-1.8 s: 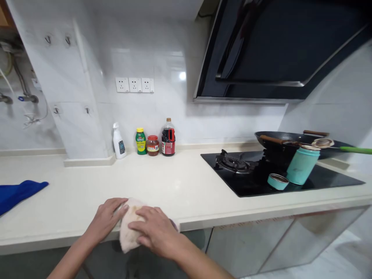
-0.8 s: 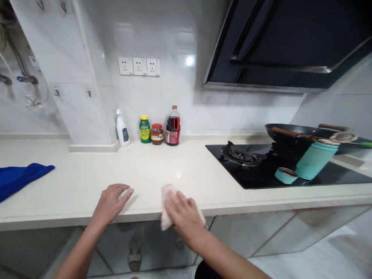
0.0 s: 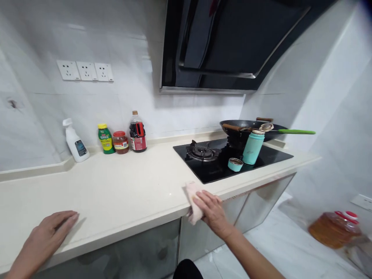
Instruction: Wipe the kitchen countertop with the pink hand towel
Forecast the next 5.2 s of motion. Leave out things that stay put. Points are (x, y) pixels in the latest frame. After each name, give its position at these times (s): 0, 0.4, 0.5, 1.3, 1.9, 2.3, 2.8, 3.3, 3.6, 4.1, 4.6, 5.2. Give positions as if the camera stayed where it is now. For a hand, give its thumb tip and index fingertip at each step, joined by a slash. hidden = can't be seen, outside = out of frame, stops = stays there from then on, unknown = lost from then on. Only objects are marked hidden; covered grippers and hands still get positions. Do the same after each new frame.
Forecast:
pink hand towel: (195, 201) (232, 186) (227, 188) (152, 206) (158, 188) (162, 164) (130, 162) (80, 173) (45, 208) (126, 174) (67, 202) (152, 159)
left hand: (76, 217)/(76, 217) (77, 217)/(77, 217) (79, 217)/(78, 217) (71, 222)/(76, 220) (72, 224)/(76, 222) (73, 226)/(78, 222) unknown
right hand: (196, 210)/(193, 200) (236, 200)/(229, 184) (230, 204)/(224, 185) (154, 192)/(154, 181) (158, 198)/(156, 185) (161, 169)/(162, 162) (132, 166)/(132, 162) (83, 179)/(82, 174) (57, 215)/(46, 209) (129, 177)/(129, 171) (78, 213)/(70, 206) (155, 163)/(154, 159)

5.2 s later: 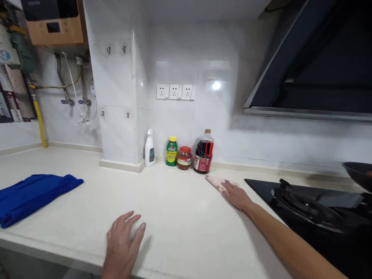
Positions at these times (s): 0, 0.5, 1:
pink hand towel: (220, 184) (185, 214) (182, 256)
left hand: (141, 227)/(140, 220) (144, 227)/(144, 218) (180, 247)/(170, 220)
right hand: (224, 192)/(221, 185) (186, 234)/(185, 214) (279, 252)/(266, 241)

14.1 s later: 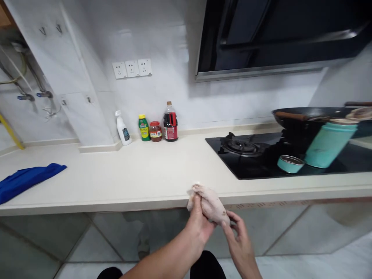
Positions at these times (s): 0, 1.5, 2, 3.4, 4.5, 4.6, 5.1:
pink hand towel: (209, 204) (208, 206) (174, 203) (275, 214) (208, 195) (228, 194) (219, 192)
left hand: (196, 192)/(206, 194) (200, 191)/(201, 191) (180, 188)/(177, 189) (184, 188)/(182, 187) (177, 180)/(177, 182) (177, 181)/(177, 183) (173, 180)/(174, 184)
right hand: (225, 220)/(226, 212) (204, 201)/(201, 196) (177, 205)/(174, 198) (273, 210)/(276, 208) (200, 204)/(202, 193) (221, 202)/(224, 191) (221, 195)/(216, 184)

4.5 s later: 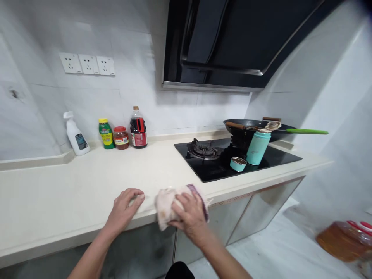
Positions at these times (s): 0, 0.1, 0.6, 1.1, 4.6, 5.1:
pink hand towel: (177, 205) (195, 200) (187, 200) (147, 187) (76, 181) (26, 189)
left hand: (143, 195)/(143, 197) (143, 196)/(144, 198) (138, 196)/(141, 200) (48, 216)/(53, 215) unknown
right hand: (170, 216)/(171, 205) (190, 210)/(192, 197) (189, 203)/(184, 191) (129, 188)/(136, 177) (65, 182)/(67, 176) (11, 192)/(16, 184)

